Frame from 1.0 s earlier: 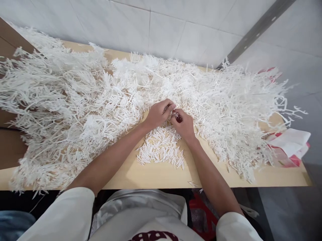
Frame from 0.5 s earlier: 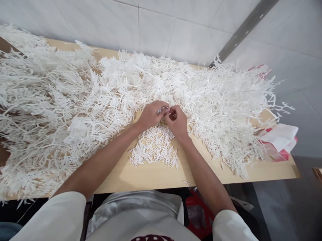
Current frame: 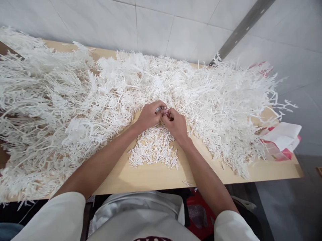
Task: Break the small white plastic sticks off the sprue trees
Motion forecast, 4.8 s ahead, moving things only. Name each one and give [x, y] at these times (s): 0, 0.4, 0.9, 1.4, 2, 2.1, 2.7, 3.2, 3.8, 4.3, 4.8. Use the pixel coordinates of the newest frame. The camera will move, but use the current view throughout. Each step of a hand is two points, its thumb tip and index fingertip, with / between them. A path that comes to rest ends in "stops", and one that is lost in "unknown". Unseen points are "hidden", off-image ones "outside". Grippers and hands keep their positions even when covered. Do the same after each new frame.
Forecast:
small white plastic sprue piece: [162, 110] [160, 110] [152, 102] [158, 106] [156, 109] [156, 109] [163, 106] [165, 106] [163, 105] [165, 103] [165, 104]
left hand: [165, 110]/[166, 110] [166, 109]/[165, 110] [160, 100]/[157, 102] [165, 103]/[161, 105] [168, 105]/[162, 109] [165, 103]/[160, 107] [159, 107]/[167, 97] [165, 106]/[169, 100] [166, 107]/[162, 98] [164, 106]/[162, 98] [165, 104]/[166, 95]
right hand: [165, 116]/[169, 119] [164, 116]/[168, 122] [149, 134]/[150, 138] [163, 111]/[166, 111] [160, 118]/[162, 124] [154, 123]/[157, 129] [164, 112]/[167, 112] [167, 113]/[169, 117] [166, 109]/[172, 114] [168, 105]/[168, 106] [172, 99]/[170, 106]

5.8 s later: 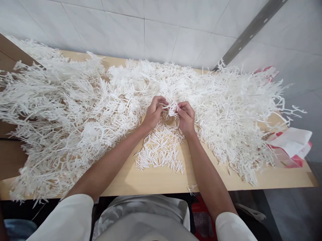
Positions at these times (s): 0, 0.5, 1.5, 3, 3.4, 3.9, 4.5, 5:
small white plastic sprue piece: [171, 108] [170, 113] [167, 108] [168, 110] [166, 110] [166, 110] [164, 108] [164, 108]
left hand: [164, 104]/[167, 100] [174, 109]/[167, 108] [173, 110]/[167, 103] [172, 108]/[172, 107] [168, 109]/[169, 109] [168, 108]/[166, 112] [166, 105]/[166, 105] [167, 107]/[168, 107]
right hand: [177, 109]/[177, 108] [173, 110]/[172, 109] [172, 108]/[171, 107] [172, 107]/[172, 108] [171, 107]/[172, 108] [169, 107]/[170, 109] [172, 105]/[170, 103] [169, 106]/[167, 110]

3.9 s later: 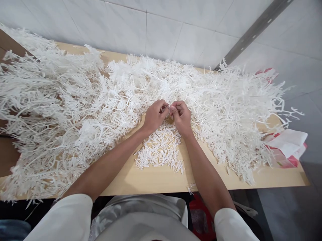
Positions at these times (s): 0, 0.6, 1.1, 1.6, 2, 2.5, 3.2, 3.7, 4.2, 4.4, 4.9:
small white plastic sprue piece: [167, 109] [166, 107] [165, 107] [165, 108] [162, 107] [167, 104] [166, 106] [170, 109] [167, 108] [166, 109] [162, 102]
left hand: [170, 107]/[168, 111] [167, 104]/[167, 104] [169, 106]/[169, 106] [169, 106]/[167, 109] [161, 100]/[160, 104] [168, 101]/[167, 102] [169, 105]/[168, 105] [171, 109]/[171, 107] [167, 109]/[168, 109] [166, 109]/[165, 109] [167, 102]/[165, 101]
right hand: [171, 106]/[172, 108] [174, 104]/[172, 102] [170, 105]/[168, 109] [169, 105]/[171, 114] [168, 109]/[173, 118] [169, 106]/[170, 104] [170, 105]/[167, 108] [176, 102]/[175, 111] [169, 108]/[170, 114] [170, 109]/[172, 116] [171, 105]/[175, 111]

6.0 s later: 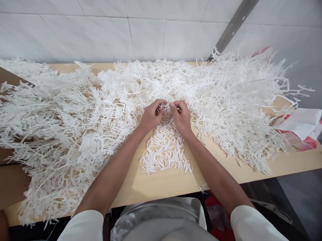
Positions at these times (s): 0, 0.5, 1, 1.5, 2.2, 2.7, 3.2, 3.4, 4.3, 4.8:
small white plastic sprue piece: [165, 108] [162, 106] [155, 104] [162, 107] [167, 113] [161, 106] [163, 110] [162, 110] [161, 111] [159, 107]
left hand: [167, 108]/[167, 105] [164, 108]/[163, 107] [159, 104]/[158, 103] [165, 106]/[164, 107] [165, 112]/[166, 113] [164, 105]/[163, 105] [168, 106]/[165, 110] [167, 107]/[165, 111] [167, 107]/[163, 113] [161, 100]/[160, 107]
right hand: [171, 102]/[171, 107] [165, 106]/[167, 112] [162, 113]/[165, 118] [166, 107]/[163, 106] [169, 115]/[175, 118] [170, 107]/[172, 110] [165, 115]/[168, 118] [165, 115]/[169, 121] [165, 116]/[168, 123] [166, 110]/[165, 110]

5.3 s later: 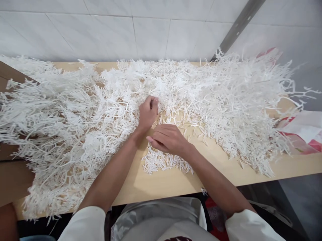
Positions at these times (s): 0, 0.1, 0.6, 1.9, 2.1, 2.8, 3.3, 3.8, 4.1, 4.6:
small white plastic sprue piece: [155, 103] [162, 106] [167, 102] [178, 102] hidden hidden hidden hidden hidden hidden
white plastic sprue tree with sticks: hidden hidden hidden hidden hidden [178, 115] [163, 120] [176, 116] [177, 122] [166, 113]
branched white plastic sprue: hidden hidden hidden hidden hidden [171, 107] [162, 97] [157, 92] [147, 89] [117, 71]
left hand: [160, 97]/[160, 104] [163, 99]/[164, 104] [166, 103]/[165, 95] [173, 114]/[176, 114] [172, 118]/[176, 119] [174, 116]/[171, 121] [165, 91]/[165, 88] [164, 94]/[154, 90] [153, 90]/[143, 91] [127, 74]/[112, 78]
right hand: [153, 133]/[159, 139] [155, 129]/[159, 132] [170, 108]/[171, 101] [185, 101]/[174, 97] [177, 103]/[175, 95] [178, 110]/[179, 114] [165, 122]/[165, 120] [188, 101]/[181, 108] [185, 100]/[181, 108] [164, 118]/[164, 108]

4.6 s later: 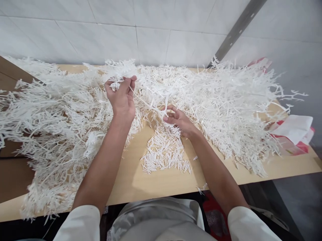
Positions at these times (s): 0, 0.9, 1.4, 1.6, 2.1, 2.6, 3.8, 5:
white plastic sprue tree with sticks: [166, 115] [177, 115] [179, 115] [175, 111] [175, 108] [167, 107] [156, 101] [158, 100]
branched white plastic sprue: [122, 75] [148, 73] hidden hidden hidden hidden hidden hidden
left hand: [130, 78]/[117, 80] [165, 96]/[154, 78] [182, 119]/[182, 106] [180, 117]/[175, 105] [177, 118]/[172, 105] [168, 104]/[160, 112] [163, 100]/[157, 110] [163, 100]/[155, 111]
right hand: [164, 119]/[163, 110] [181, 100]/[171, 102] [182, 100]/[181, 105] [182, 101]/[179, 107] [181, 103]/[183, 100] [174, 108]/[176, 101] [165, 121]/[168, 128] [159, 131]/[165, 137]

